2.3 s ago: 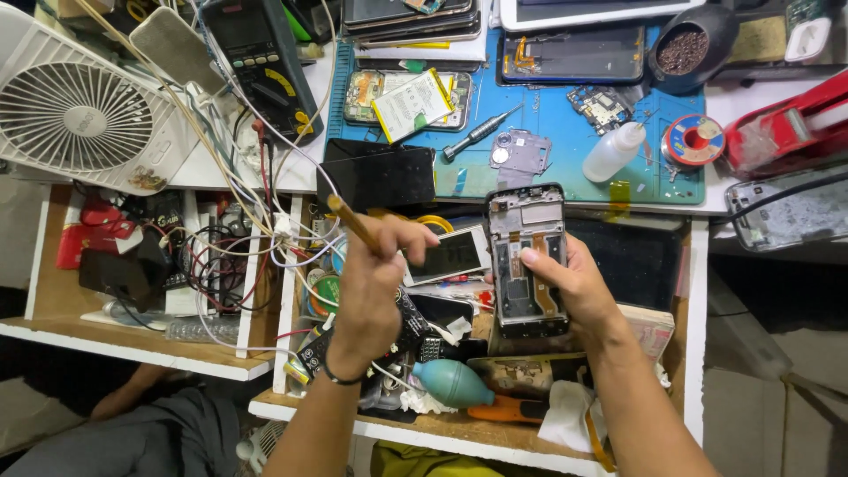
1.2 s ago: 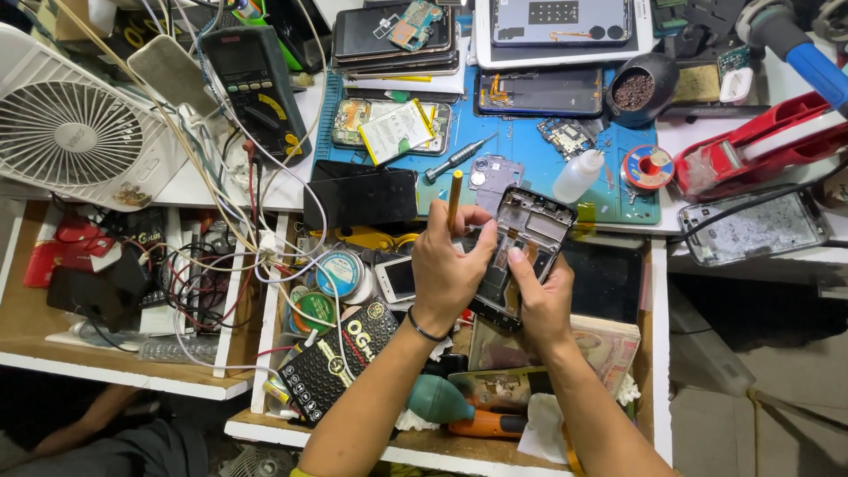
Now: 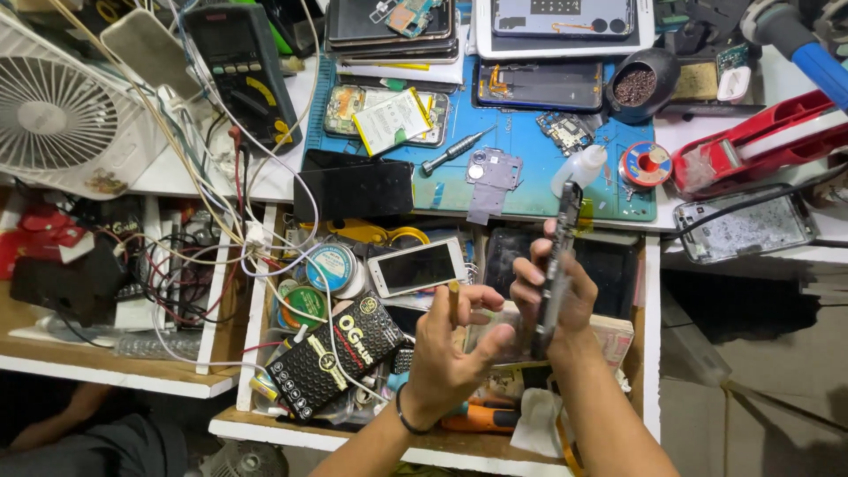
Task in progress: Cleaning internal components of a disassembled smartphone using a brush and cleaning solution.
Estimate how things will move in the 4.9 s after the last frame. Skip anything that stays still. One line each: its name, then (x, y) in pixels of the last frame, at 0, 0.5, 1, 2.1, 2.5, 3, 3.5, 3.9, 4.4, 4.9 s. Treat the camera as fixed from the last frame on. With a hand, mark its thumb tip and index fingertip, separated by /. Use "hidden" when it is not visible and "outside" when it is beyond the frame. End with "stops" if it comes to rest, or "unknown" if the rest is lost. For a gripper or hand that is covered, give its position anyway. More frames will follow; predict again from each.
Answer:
disassembled smartphone frame: (556, 270) (587, 285) (525, 248) (539, 262) (534, 269) (532, 276) (533, 275) (531, 272) (531, 269) (540, 270)
gold-handled precision knife: (454, 307) (479, 342) (429, 296) (423, 285) (453, 315) (465, 344) (475, 349) (482, 352) (486, 341) (486, 345)
left hand: (507, 328)/(476, 325) (510, 346)/(482, 341) (484, 314)/(461, 311) (461, 270)/(459, 254) (498, 295)/(498, 280) (504, 311)/(509, 299) (505, 310)/(509, 298) (496, 307)/(511, 299) (507, 300)/(516, 285) (509, 303)/(517, 295)
right hand: (564, 255)/(550, 231) (582, 241)/(581, 242) (519, 240)/(515, 238) (550, 253)/(535, 227) (542, 258)/(528, 236) (544, 264)/(531, 242) (539, 264)/(529, 243) (536, 263)/(527, 241) (536, 265)/(526, 241) (544, 268)/(535, 242)

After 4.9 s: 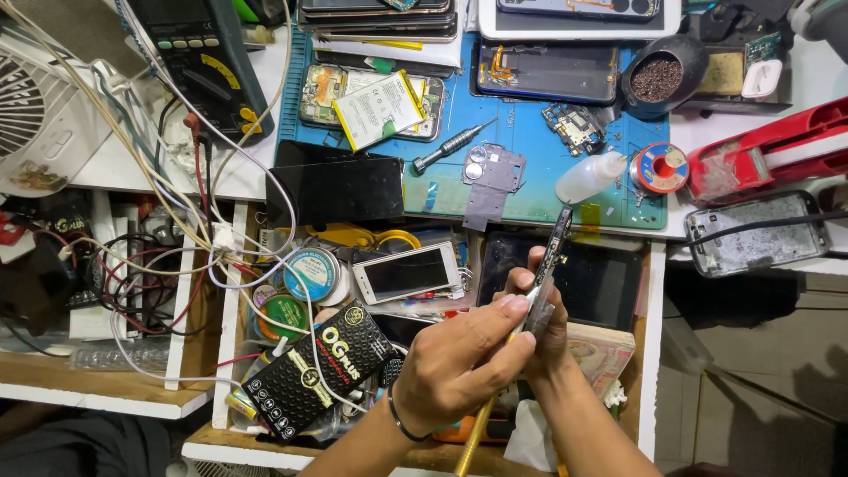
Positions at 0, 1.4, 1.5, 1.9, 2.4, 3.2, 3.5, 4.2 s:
disassembled smartphone frame: (542, 286) (538, 287) (538, 288) (538, 289) (534, 296) (559, 273) (545, 278) (539, 279)
gold-handled precision knife: (492, 397) (480, 397) (480, 398) (480, 399) (455, 405) (514, 277) (376, 259) (399, 262)
left hand: (518, 346)/(527, 339) (501, 355)/(518, 343) (500, 354)/(518, 342) (507, 355)/(523, 347) (500, 352)/(497, 344) (526, 290)/(509, 291) (432, 259)/(447, 265) (464, 256)/(457, 238)
right hand: (548, 285)/(537, 255) (543, 287)/(532, 257) (544, 287)/(531, 257) (543, 286)/(532, 260) (547, 285)/(534, 259) (556, 274)/(559, 242) (560, 274)/(564, 249) (552, 274)/(557, 255)

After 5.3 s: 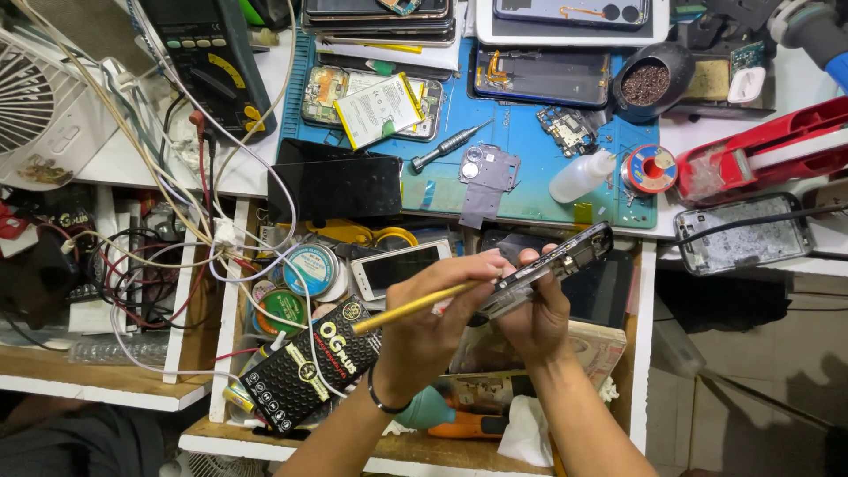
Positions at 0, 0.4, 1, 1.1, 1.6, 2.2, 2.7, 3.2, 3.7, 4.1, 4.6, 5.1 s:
gold-handled precision knife: (431, 299) (458, 334) (460, 338) (460, 339) (456, 335) (462, 332) (457, 317) (489, 375) (459, 333) (493, 381) (453, 367) (464, 350)
left hand: (499, 285)/(503, 271) (507, 307)/(512, 292) (508, 315)/(515, 301) (508, 317)/(514, 303) (508, 320)/(513, 308) (513, 318)/(521, 306) (507, 312)/(514, 294) (512, 321)/(525, 312) (508, 312)/(515, 303) (514, 328)/(528, 315) (512, 330)/(518, 312) (512, 318)/(519, 304)
right hand: (546, 271)/(549, 252) (543, 271)/(546, 257) (543, 280)/(547, 263) (544, 282)/(548, 265) (545, 290)/(545, 272) (540, 291)/(541, 273) (535, 287)/(532, 271) (537, 280)/(536, 265) (534, 282)/(533, 266) (537, 280)/(536, 266) (548, 281)/(549, 264) (552, 273)/(556, 260)

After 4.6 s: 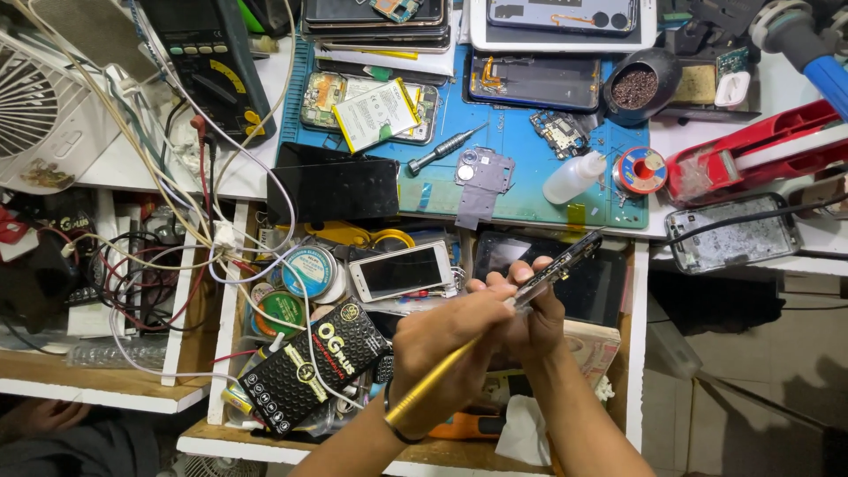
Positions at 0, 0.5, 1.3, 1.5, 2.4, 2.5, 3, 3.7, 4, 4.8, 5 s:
disassembled smartphone frame: (538, 282) (541, 279) (538, 273) (535, 270) (541, 277) (541, 279) (535, 280) (525, 287) stops
gold-handled precision knife: (449, 362) (460, 346) (461, 311) (461, 310) (474, 320) (476, 320) (461, 324) (443, 300) (453, 312) (438, 310) (440, 315)
left hand: (507, 325)/(512, 308) (506, 314)/(514, 300) (506, 279)/(508, 268) (508, 285)/(506, 268) (518, 279)/(515, 277) (518, 282)/(515, 280) (515, 283)/(511, 284) (498, 287)/(495, 283) (498, 280)/(502, 280) (493, 288)/(491, 284) (495, 292)/(490, 287)
right hand: (543, 280)/(543, 263) (546, 273)/(551, 259) (540, 271)/(543, 254) (540, 270)/(540, 254) (542, 283)/(542, 262) (540, 282)/(541, 264) (537, 285)/(535, 264) (528, 291)/(526, 271) stops

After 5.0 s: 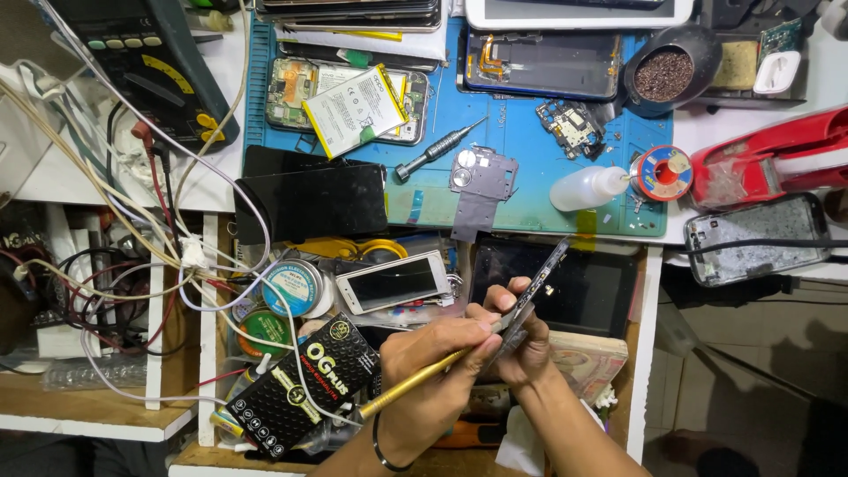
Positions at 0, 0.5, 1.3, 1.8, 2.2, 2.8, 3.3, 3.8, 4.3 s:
disassembled smartphone frame: (522, 306) (522, 306) (538, 322) (533, 318) (515, 318) (458, 362) (451, 362) (510, 307) (556, 294)
gold-handled precision knife: (432, 371) (435, 377) (448, 412) (445, 417) (402, 423) (481, 222) (449, 209) (378, 203) (431, 203)
left hand: (494, 341)/(489, 337) (495, 344)/(489, 343) (512, 370)/(505, 373) (506, 370)/(500, 362) (467, 376)/(464, 361) (479, 270)/(445, 254) (449, 278)/(415, 248) (427, 249)/(389, 244) (468, 216)/(455, 241)
right hand: (528, 310)/(524, 286) (526, 310)/(521, 287) (538, 321)/(538, 305) (538, 321)/(535, 296) (524, 318)/(514, 297) (443, 351)/(427, 326) (515, 288)/(425, 294) (515, 392)/(504, 248) (567, 303)/(547, 259)

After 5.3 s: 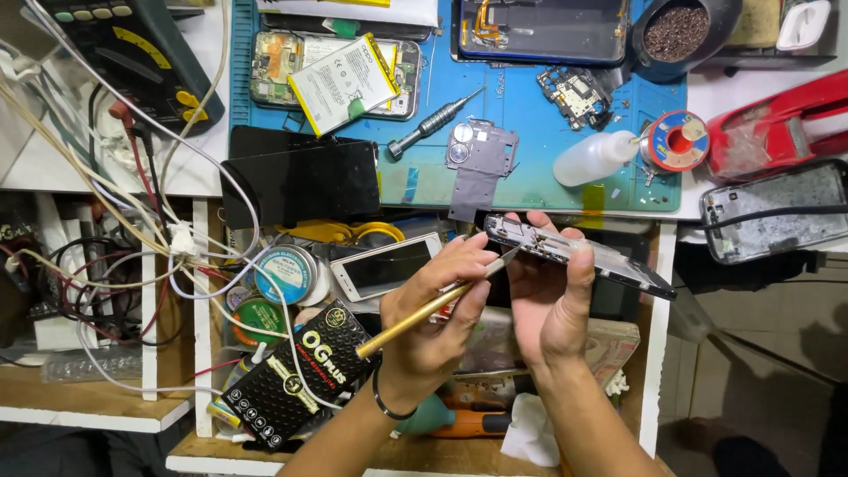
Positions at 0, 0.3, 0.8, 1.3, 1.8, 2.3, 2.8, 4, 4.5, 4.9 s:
gold-handled precision knife: (435, 306) (436, 304) (436, 290) (444, 272) (431, 237) (432, 253) (431, 250) (430, 240) (434, 240) (441, 246)
left hand: (488, 287)/(487, 271) (488, 289)/(479, 276) (486, 281)/(480, 268) (493, 270)/(491, 260) (484, 251)/(483, 242) (485, 261)/(487, 250) (486, 264)/(485, 250) (489, 257)/(481, 241) (489, 257)/(484, 241) (498, 261)/(493, 247)

